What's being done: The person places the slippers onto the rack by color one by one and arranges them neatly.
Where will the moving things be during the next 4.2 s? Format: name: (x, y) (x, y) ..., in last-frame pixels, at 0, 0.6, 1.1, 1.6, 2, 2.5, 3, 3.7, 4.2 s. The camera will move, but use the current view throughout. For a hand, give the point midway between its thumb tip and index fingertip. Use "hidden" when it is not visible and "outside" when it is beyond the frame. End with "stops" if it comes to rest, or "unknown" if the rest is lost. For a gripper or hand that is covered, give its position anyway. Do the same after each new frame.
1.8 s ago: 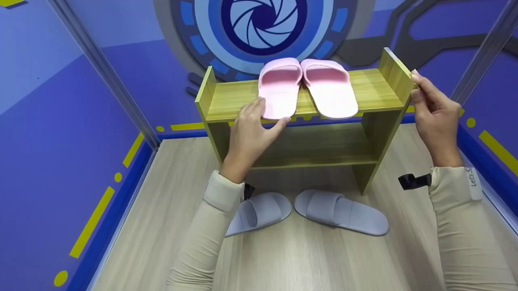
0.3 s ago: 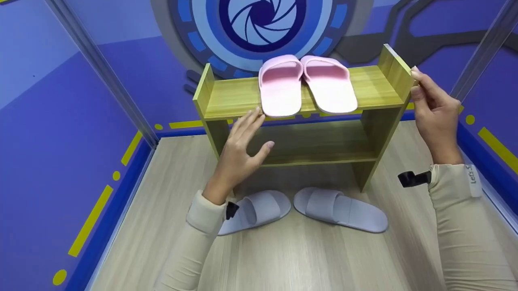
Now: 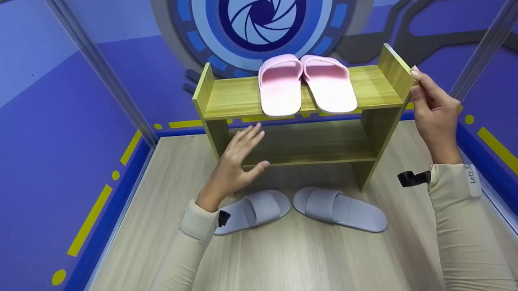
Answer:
left hand: (269, 151) (259, 182) (252, 201) (244, 212) (240, 217) (234, 222) (234, 221) stops

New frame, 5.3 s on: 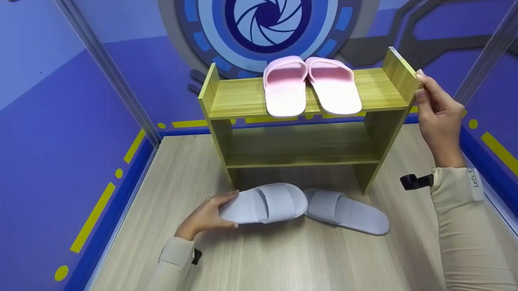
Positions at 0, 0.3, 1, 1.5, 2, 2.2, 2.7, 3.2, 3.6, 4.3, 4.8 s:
gray slipper: (262, 205) (265, 203) (270, 196) (274, 190) (280, 180) (281, 176) (282, 164) (281, 154) (280, 150) (277, 146) (275, 149)
left hand: (241, 212) (243, 210) (247, 204) (250, 198) (255, 190) (257, 188) (259, 180) (262, 171) (263, 168) stops

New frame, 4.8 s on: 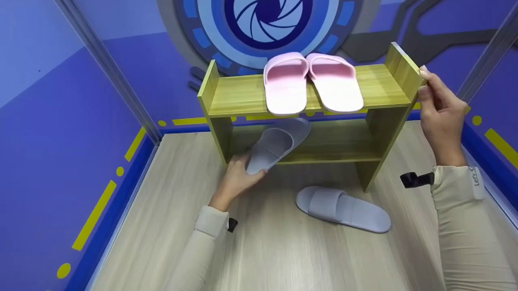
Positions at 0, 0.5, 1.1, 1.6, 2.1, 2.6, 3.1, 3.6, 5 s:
gray slipper: (276, 146) (276, 147) (277, 145) (278, 146) (279, 146) (282, 145) stops
left hand: (263, 162) (260, 166) (269, 167) (266, 168) (272, 170) (281, 170) (286, 168) (284, 166) (209, 117)
right hand: (422, 83) (423, 83) (422, 83) (423, 83) (422, 83) (423, 83) (423, 83) (423, 83) (414, 125)

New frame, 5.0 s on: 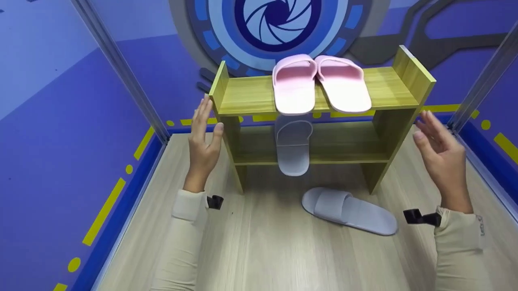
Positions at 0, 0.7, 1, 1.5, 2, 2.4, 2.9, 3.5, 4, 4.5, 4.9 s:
left hand: (220, 116) (216, 96) stops
right hand: (421, 127) (388, 182) (377, 194) (371, 205) (368, 213) (368, 216) (369, 219) (368, 219) (365, 221) (366, 219) (366, 217)

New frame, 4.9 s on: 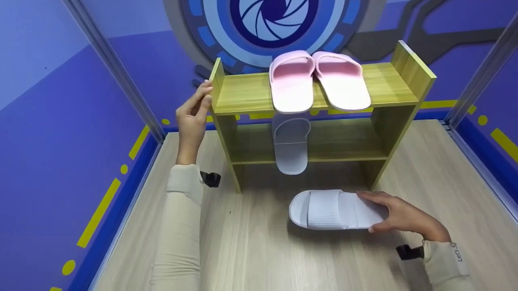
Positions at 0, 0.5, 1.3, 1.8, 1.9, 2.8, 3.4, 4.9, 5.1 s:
gray slipper: (340, 210) (341, 208) (340, 196) (337, 185) (336, 183) (330, 166) (327, 150) (338, 137) (337, 136)
right hand: (365, 215) (367, 209) (367, 199) (365, 192) (365, 190) (357, 180) (352, 170) (345, 154) (344, 154)

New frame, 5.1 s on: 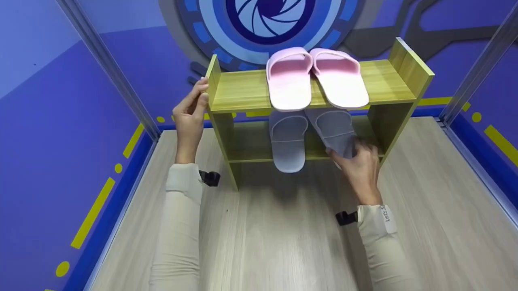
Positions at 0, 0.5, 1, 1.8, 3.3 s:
gray slipper: (334, 133) (334, 133) (332, 134) (329, 138) (324, 138)
right hand: (342, 152) (340, 153) (340, 155) (337, 158) (327, 155)

